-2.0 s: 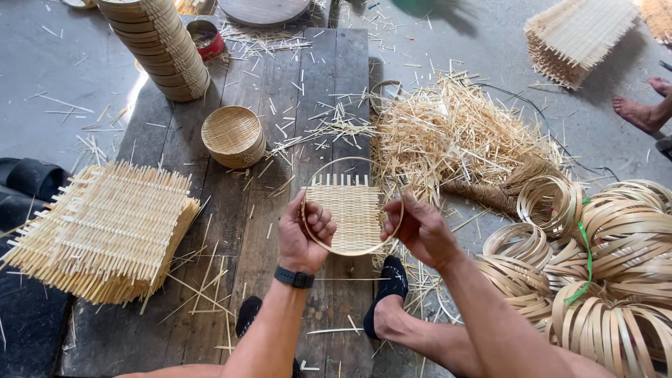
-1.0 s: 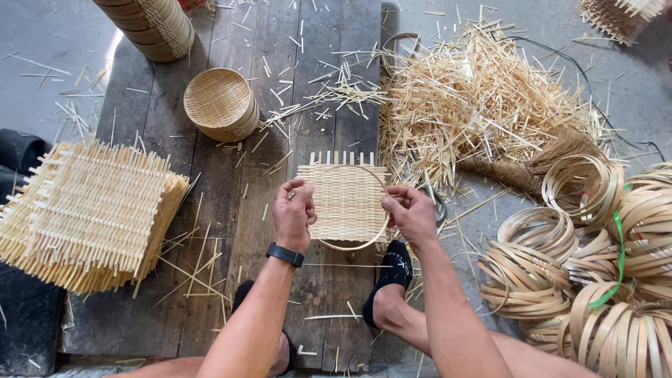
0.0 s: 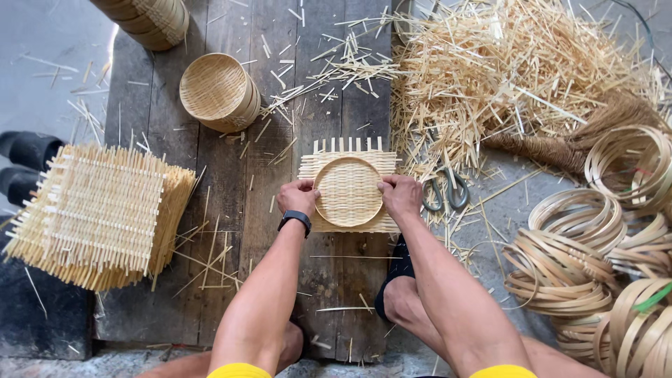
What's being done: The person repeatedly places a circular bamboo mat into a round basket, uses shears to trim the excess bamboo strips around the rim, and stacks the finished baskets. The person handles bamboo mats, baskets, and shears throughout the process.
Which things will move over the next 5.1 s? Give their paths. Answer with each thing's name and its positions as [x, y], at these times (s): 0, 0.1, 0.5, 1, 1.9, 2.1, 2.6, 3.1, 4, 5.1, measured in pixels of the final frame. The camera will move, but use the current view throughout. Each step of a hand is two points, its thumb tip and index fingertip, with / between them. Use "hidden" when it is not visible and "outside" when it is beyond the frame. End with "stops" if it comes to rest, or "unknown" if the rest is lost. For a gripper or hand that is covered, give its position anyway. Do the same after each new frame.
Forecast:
thin bamboo hoop: [348, 192] [347, 190] [346, 196] [345, 198] [353, 186] [351, 186] [350, 193] [347, 204] [345, 211] [360, 211]
woven bamboo mat: [348, 190] [348, 190] [348, 190] [348, 190] [350, 170] [346, 172] [348, 178] [347, 195] [350, 206] [365, 200]
metal shears: [443, 181] [443, 181] [443, 181] [443, 181] [443, 181] [443, 181] [443, 181] [443, 181] [429, 189] [407, 218]
round wooden mold: hidden hidden hidden hidden hidden hidden hidden hidden [346, 208] [363, 209]
left hand: [317, 191]/[312, 183] [317, 192]/[313, 183] [314, 197]/[311, 190] [311, 194]/[307, 190] [342, 154]/[344, 153] [343, 153]/[345, 153] [344, 156]/[342, 161] [343, 163]/[339, 171] [356, 224]/[321, 194] [379, 227]/[344, 186]
right hand: [380, 184]/[381, 180] [381, 183]/[382, 180] [379, 186]/[382, 184] [379, 186]/[382, 181] [345, 216]/[337, 182] [350, 161]/[357, 137] [349, 153]/[348, 165] [354, 159]/[358, 172] [424, 215]/[443, 200] [423, 228]/[430, 221]

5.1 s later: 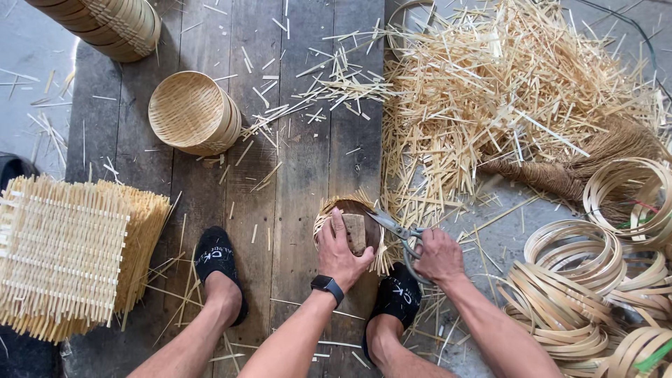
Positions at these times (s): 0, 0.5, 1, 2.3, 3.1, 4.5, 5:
thin bamboo hoop: [349, 233] [348, 231] [348, 237] [346, 246] [348, 243] [346, 248] [346, 248]
woven bamboo mat: [349, 233] [348, 231] [348, 237] [346, 244] [348, 243] [346, 248] [346, 248]
metal shears: [402, 234] [409, 230] [404, 228] [394, 228] [390, 227] stops
round wooden mold: [352, 231] [355, 231] [357, 236] [354, 245] [353, 245] stops
left hand: [369, 249]/[331, 207] [363, 255]/[343, 205] [355, 261]/[362, 211] [370, 260]/[355, 217] [354, 271]/[361, 222] [343, 263]/[363, 228] [355, 276]/[370, 245]
right hand: [419, 246]/[427, 239] [424, 236]/[433, 233] [419, 236]/[433, 230] [413, 238]/[423, 232] [403, 237]/[419, 219] [402, 247]/[418, 233] [399, 242]/[413, 227]

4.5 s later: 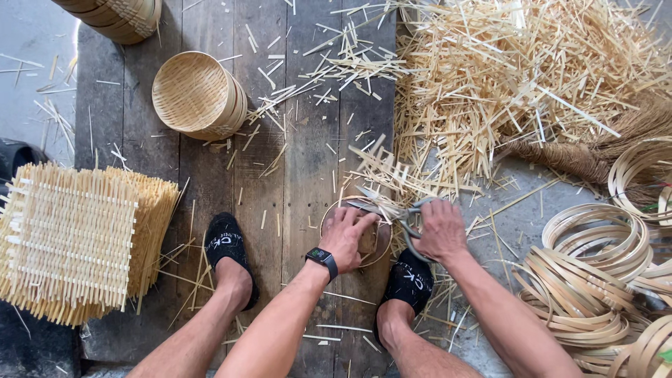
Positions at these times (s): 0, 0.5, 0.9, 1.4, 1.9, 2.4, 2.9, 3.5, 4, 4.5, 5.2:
thin bamboo hoop: [356, 232] [356, 233] [356, 233] [362, 236] [363, 234] [363, 239] [358, 226] [377, 216] [331, 216] [334, 200] [168, 79]
woven bamboo mat: [356, 232] [356, 233] [356, 233] [362, 236] [363, 234] [363, 239] [358, 226] [377, 216] [331, 216] [334, 200] [168, 79]
metal shears: [401, 214] [401, 215] [450, 192] stops
round wooden mold: [361, 234] [359, 233] [363, 236] [363, 236] [363, 236] [363, 237] [359, 225] [388, 229] [406, 251] [390, 254] [391, 250]
left hand: [353, 247]/[374, 212] [365, 261]/[381, 230] [353, 202]/[339, 183] [368, 203]/[360, 198] [330, 220]/[328, 219] [333, 227]/[326, 222] [347, 251]/[350, 248] [371, 221]/[363, 204] [304, 186]/[301, 187] [337, 239]/[345, 224] [194, 117]/[200, 112]
right hand: [414, 231]/[431, 217] [410, 225]/[426, 210] [439, 211]/[472, 206] [388, 224]/[390, 224] [451, 200]/[441, 198] [392, 232]/[390, 232] [380, 244]/[378, 249] [368, 238]/[387, 221] [416, 257]/[407, 234] [401, 259]/[398, 239] [408, 255]/[400, 238]

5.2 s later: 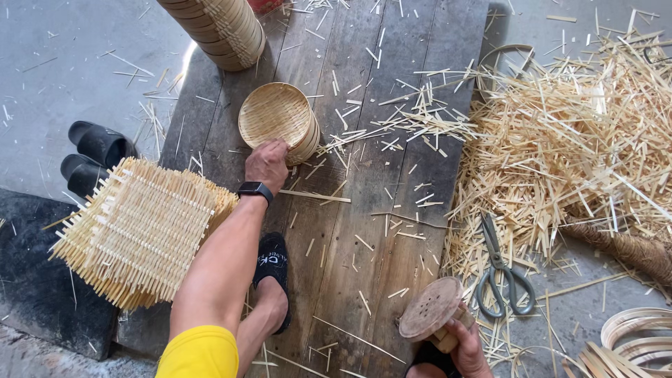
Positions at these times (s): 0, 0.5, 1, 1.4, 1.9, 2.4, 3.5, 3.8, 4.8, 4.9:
round wooden mold: [436, 312] [436, 311] [394, 283] [397, 272] [392, 272] [392, 272] hidden hidden hidden hidden
pale woven bamboo mat: [145, 228] [145, 228] [145, 228] [148, 225] [211, 212] outside [147, 245] stops
woven bamboo mat: hidden hidden hidden hidden hidden outside [396, 274] [389, 272] [409, 272] [409, 272]
left hand: [280, 149]/[286, 145] [284, 155]/[284, 140] [365, 266]/[363, 251] [203, 243]/[158, 216] [233, 249]/[230, 225] outside [391, 338]/[400, 308] [356, 265]/[351, 254] [320, 224]/[297, 208] [328, 228]/[314, 215]
right hand: [451, 321]/[443, 301] [452, 317]/[443, 297] [430, 281]/[412, 277] [428, 294]/[417, 300] [449, 294]/[433, 294] [455, 298]/[438, 298] [424, 283]/[429, 269] [420, 282]/[424, 272] outside outside

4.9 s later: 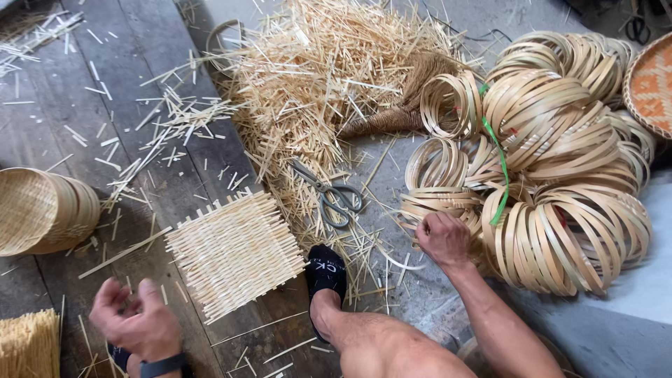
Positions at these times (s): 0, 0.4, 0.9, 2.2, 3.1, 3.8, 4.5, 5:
woven bamboo mat: [235, 255] [235, 255] [235, 255] [235, 255] [235, 255] [235, 255] [235, 255] [228, 239]
thin bamboo hoop: [407, 239] [313, 263] [297, 329] [255, 287] [257, 252] [256, 254] [257, 252] [249, 249]
left hand: [149, 282]/[123, 282] [262, 247]/[269, 232] [221, 255]/[243, 298] [193, 257]/[202, 277] [223, 267]/[218, 264] [224, 267]/[217, 265] [222, 267]/[216, 265] [230, 223]/[228, 218]
right hand: [420, 221]/[426, 226] [336, 219]/[345, 212] [258, 314]/[247, 310] [268, 218]/[280, 240] [284, 231]/[284, 224] [282, 232]/[283, 225] [286, 230]/[288, 222] [255, 289]/[223, 250]

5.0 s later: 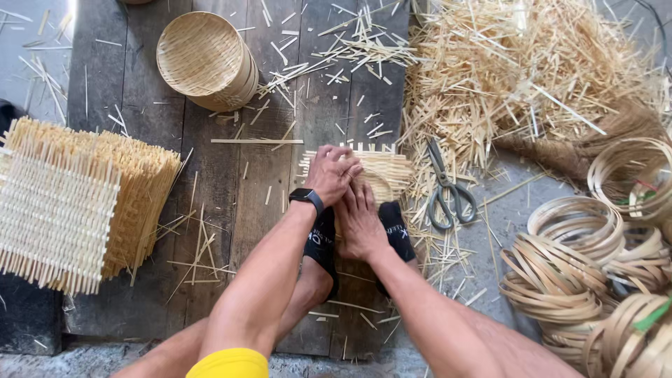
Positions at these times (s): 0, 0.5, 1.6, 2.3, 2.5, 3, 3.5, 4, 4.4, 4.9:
metal shears: [445, 184] [445, 184] [445, 184] [439, 205] [441, 231] [392, 251] [410, 231] [407, 219] [402, 215] [410, 221]
round wooden mold: hidden hidden hidden [340, 215] [346, 215] [353, 216] [362, 217] [368, 221] [369, 225] [369, 232]
woven bamboo mat: [360, 187] [364, 189] [380, 197] [344, 216] [348, 216] [350, 217] [360, 219] [365, 221] [366, 226] [364, 230]
thin bamboo hoop: [358, 202] [360, 198] [375, 196] [337, 218] [341, 218] [347, 217] [357, 219] [362, 221] [362, 226] [362, 230]
left hand: [358, 168]/[357, 161] [356, 164]/[356, 163] [370, 209]/[365, 186] [353, 229]/[314, 202] [355, 227]/[322, 191] [360, 235]/[336, 190] [376, 231]/[345, 193] [372, 240]/[358, 195] [369, 243]/[368, 198] [358, 251]/[380, 211]
right hand: [342, 238]/[337, 188] [355, 202]/[357, 187] [509, 210]/[516, 213] [441, 237]/[447, 231] [434, 250]/[445, 252] [383, 253]/[385, 269] [416, 250]/[435, 239] [421, 231]/[431, 227] [419, 223]/[427, 220] [424, 233]/[434, 222]

